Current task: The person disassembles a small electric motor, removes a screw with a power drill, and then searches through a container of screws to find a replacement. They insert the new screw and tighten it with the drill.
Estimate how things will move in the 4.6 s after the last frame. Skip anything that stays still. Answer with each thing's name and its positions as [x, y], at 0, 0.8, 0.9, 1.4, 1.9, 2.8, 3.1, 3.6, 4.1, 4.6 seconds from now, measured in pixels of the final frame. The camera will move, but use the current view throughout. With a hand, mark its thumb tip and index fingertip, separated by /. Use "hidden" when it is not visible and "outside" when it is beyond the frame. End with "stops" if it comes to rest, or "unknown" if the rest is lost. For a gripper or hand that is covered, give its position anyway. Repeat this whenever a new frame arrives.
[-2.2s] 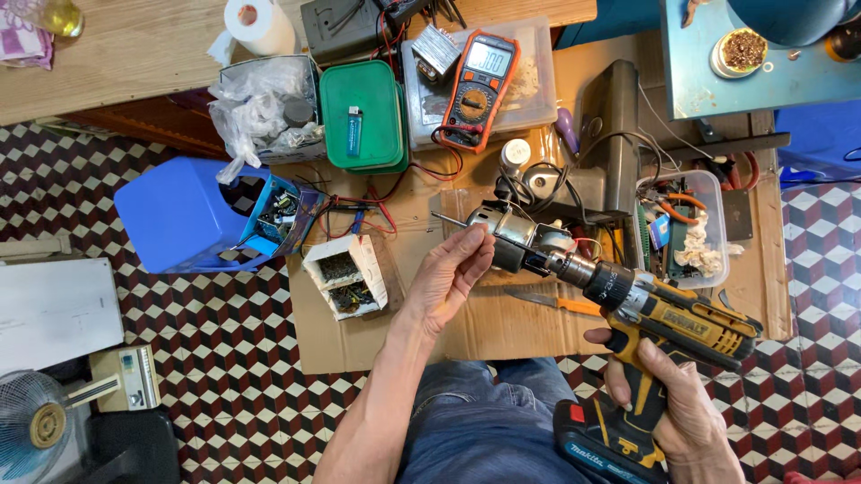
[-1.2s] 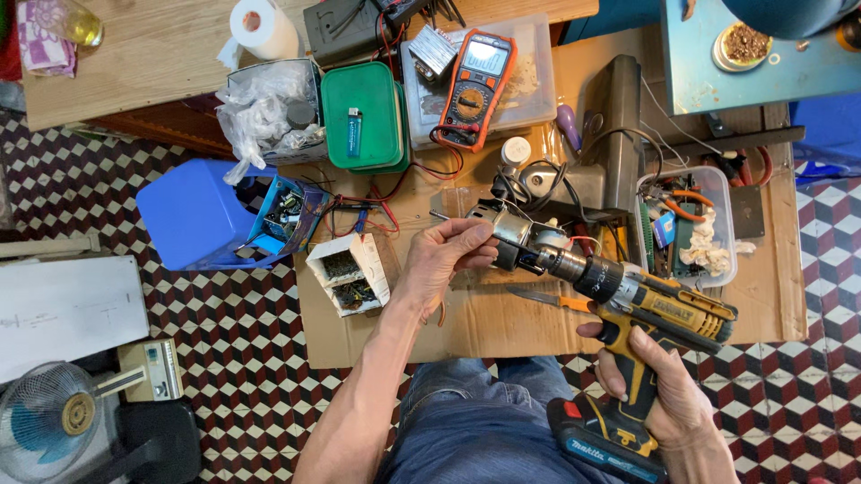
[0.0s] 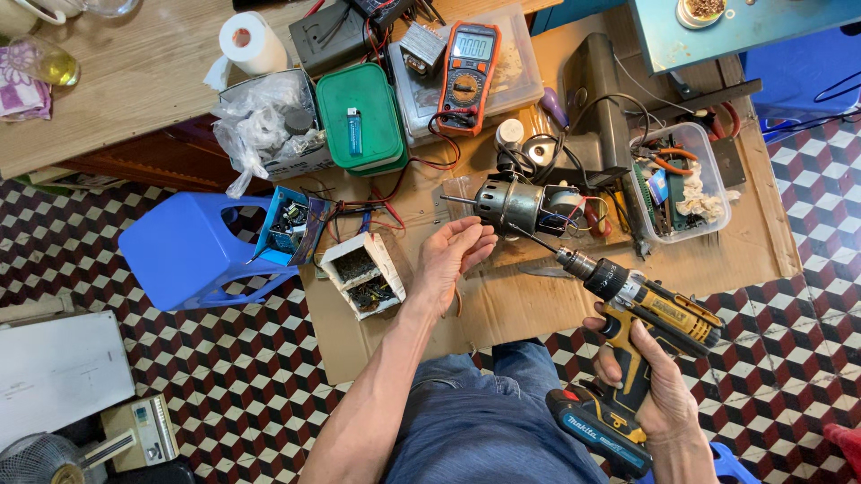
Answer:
yellow and black cordless drill: [635, 327] [639, 317] [640, 317] [641, 314] [649, 294] [651, 286] stops
left hand: [474, 227]/[478, 223] [495, 216]/[496, 221] [496, 216]/[497, 221] [496, 224]/[502, 222] [495, 219]/[497, 219] [497, 224]/[501, 215] [499, 223]/[501, 214] [498, 220]/[501, 210] [492, 214]/[496, 218] [496, 213]/[499, 219]
right hand: [638, 324]/[603, 308] [638, 315]/[610, 301] [638, 313]/[612, 300] [635, 310]/[609, 296] [644, 289]/[623, 276] [649, 282]/[628, 270] [648, 281]/[623, 272] [648, 277]/[631, 264] stops

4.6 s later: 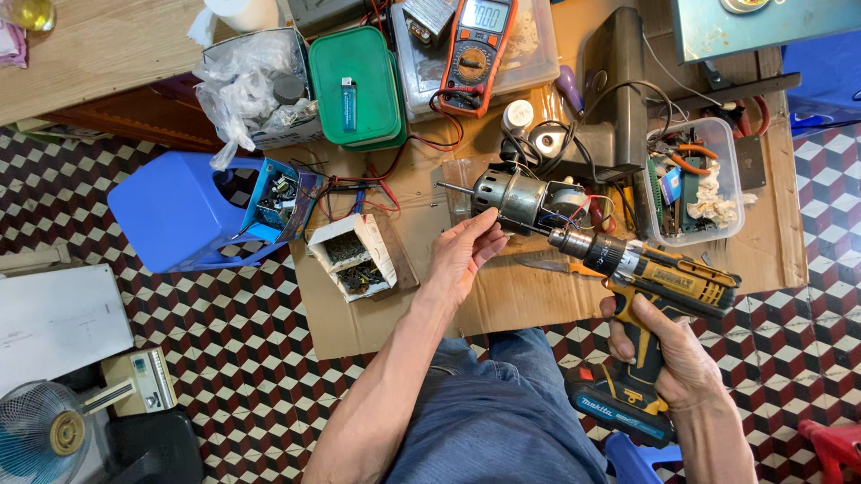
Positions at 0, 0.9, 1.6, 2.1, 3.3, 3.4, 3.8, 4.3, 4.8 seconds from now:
yellow and black cordless drill: [646, 304] [639, 300] [639, 298] [655, 356] [671, 426] [738, 442] outside outside outside
long thin motor screw: [430, 203] [430, 203] [430, 203] [430, 203] [412, 211] [405, 279] hidden hidden hidden
left hand: [489, 215]/[492, 220] [487, 213]/[492, 218] [490, 212]/[492, 216] [409, 204]/[400, 193] [392, 219]/[396, 213] [399, 242]/[404, 239] [494, 274]/[490, 285] [555, 304]/[548, 313] [581, 276]/[569, 286]
right hand: [639, 302]/[622, 285] [634, 298]/[617, 282] [639, 297]/[621, 284] [650, 354]/[638, 335] [670, 422]/[659, 402] [730, 433]/[720, 411] outside outside/[838, 214] [810, 188]/[808, 183]

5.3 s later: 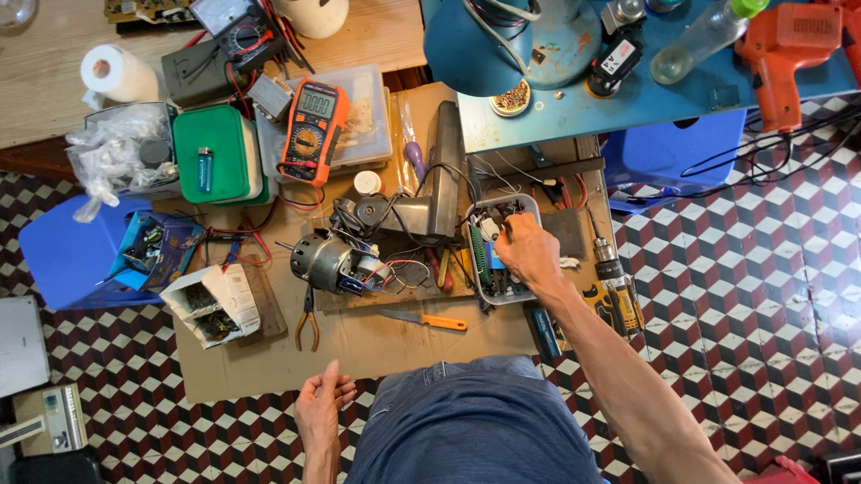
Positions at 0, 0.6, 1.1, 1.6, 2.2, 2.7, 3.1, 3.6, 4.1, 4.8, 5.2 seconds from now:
orange-handled cutters: [511, 219] [570, 254] stops
crumpled white rag: [530, 260] [534, 245] [534, 244] [540, 257] [548, 277] stops
small blue packet: [494, 253] [494, 253] [494, 253] [509, 260] [569, 243] [564, 239] stops
dark green circuit board: [517, 258] [517, 258] [517, 258] [517, 258] [517, 258] [517, 258] [526, 244] [526, 249] [529, 257] [535, 256] [567, 242]
narrow green circuit board: [479, 251] [479, 251] [479, 251] [479, 251] [479, 251] [479, 251] [479, 251] [480, 256] [530, 259] [539, 260] [573, 246]
left hand: [331, 362]/[337, 374] [337, 359]/[340, 369] [337, 374]/[340, 383] [337, 377]/[339, 386] [341, 375]/[343, 385] [349, 383]/[352, 391] [368, 388]/[373, 399] [367, 378]/[370, 388] [379, 367]/[381, 378] [378, 360]/[380, 371] [376, 359]/[378, 369]
right hand: [505, 235]/[512, 227] [515, 267]/[530, 261] [520, 272]/[527, 255] [516, 263]/[523, 261] [580, 240]/[579, 238] [562, 279]/[562, 258] [509, 268]/[514, 260] [477, 268]/[486, 251] [531, 255]/[543, 254] [536, 248]/[538, 250] [571, 231]/[576, 233]

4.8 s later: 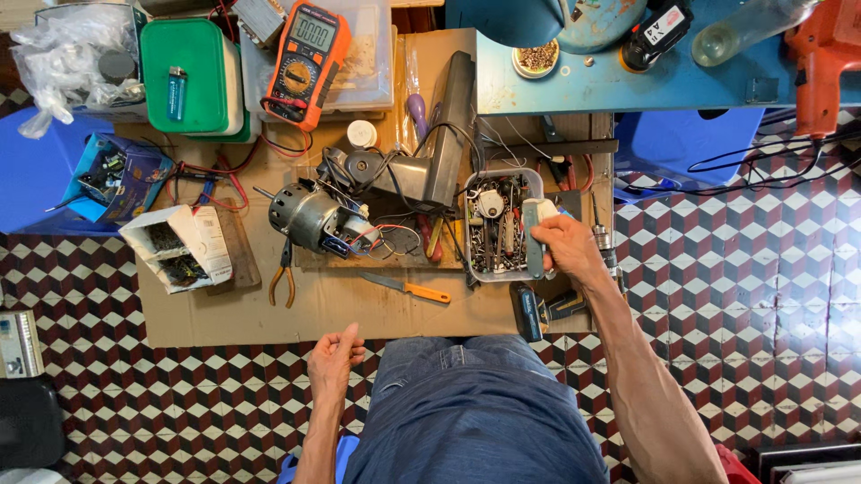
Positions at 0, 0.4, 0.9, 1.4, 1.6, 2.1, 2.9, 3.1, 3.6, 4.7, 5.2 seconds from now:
dark green circuit board: [533, 239] [570, 229] [556, 228] stops
narrow green circuit board: [533, 242] [570, 231] hidden hidden hidden hidden hidden hidden hidden hidden hidden
metal tweezers: [500, 239] [500, 239] [500, 239] [502, 242] [514, 248] [521, 244] [559, 230] hidden hidden hidden hidden
red and black test clips: [518, 226] [518, 226] [518, 226] [518, 226] [518, 226] [518, 226] [518, 226] [518, 227] [489, 232] stops
right hand: [533, 230]/[534, 231] [572, 216]/[576, 219] [481, 248]/[506, 242] [502, 258]/[497, 272] [527, 265]/[523, 278] [530, 258]/[526, 272] [558, 242]/[573, 230] [521, 244]/[532, 233] [504, 254]/[504, 250] [500, 254]/[504, 231] [504, 242]/[510, 223]

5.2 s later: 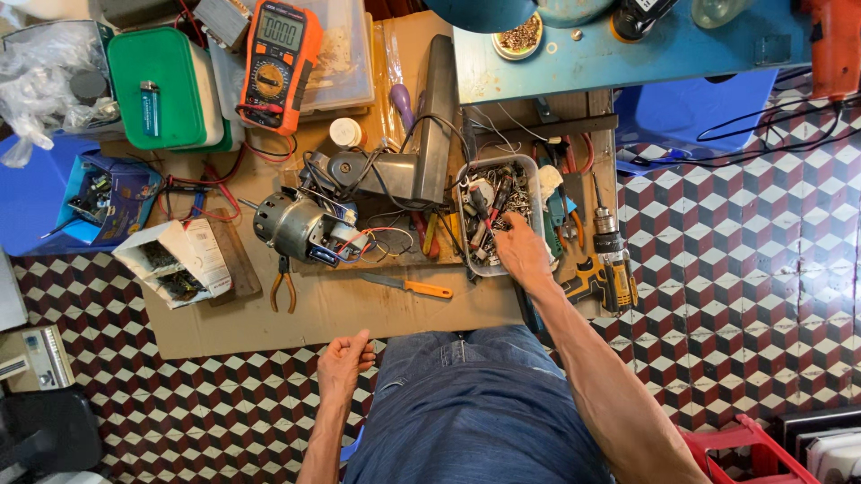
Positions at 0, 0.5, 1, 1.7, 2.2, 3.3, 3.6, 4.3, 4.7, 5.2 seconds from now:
right hand: [500, 232]/[506, 211] [497, 233]/[503, 201] [489, 229]/[480, 212] [509, 208]/[512, 192] [507, 209]/[513, 205] [506, 202]/[508, 196] [504, 197]/[509, 196] [518, 210]/[511, 204] [530, 221]/[531, 208] [499, 235]/[505, 237]

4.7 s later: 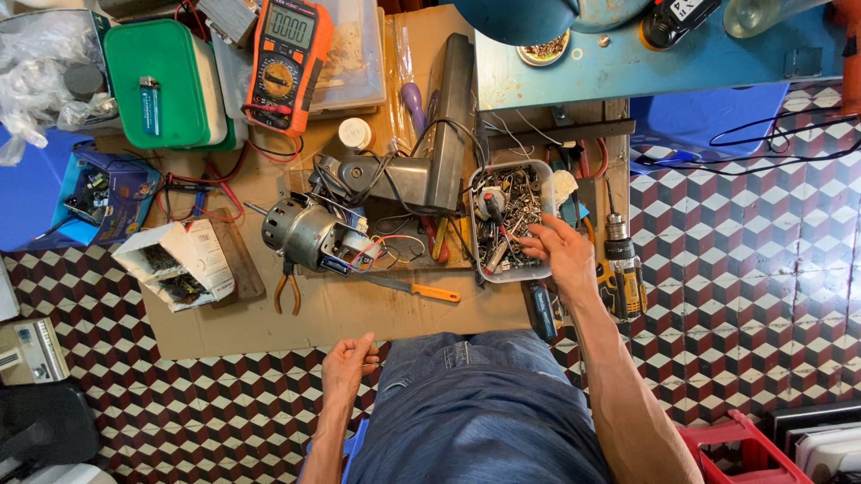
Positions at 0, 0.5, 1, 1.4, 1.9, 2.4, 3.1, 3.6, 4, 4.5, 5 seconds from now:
red and black test clips: [498, 226] [499, 227] [508, 251] [502, 250] [594, 249] [589, 240] stops
long silver screw: hidden hidden hidden hidden hidden hidden [518, 278] [572, 273] [542, 274] [536, 265] [550, 265]
left hand: [368, 336]/[368, 346] [371, 329]/[370, 338] [377, 327]/[377, 335] [388, 304]/[387, 309] [383, 307]/[380, 313] [384, 310]/[379, 318] [428, 300]/[424, 305] [433, 298]/[431, 303] [433, 293]/[435, 293] stops
right hand: [544, 230]/[544, 217] [511, 243]/[516, 244] [517, 251]/[516, 253] [489, 256]/[505, 262] [580, 271]/[579, 276] [503, 254]/[510, 255] [532, 294]/[516, 281] [559, 269]/[553, 267] [544, 289]/[542, 273] [534, 261]/[536, 254] [549, 262]/[552, 257]

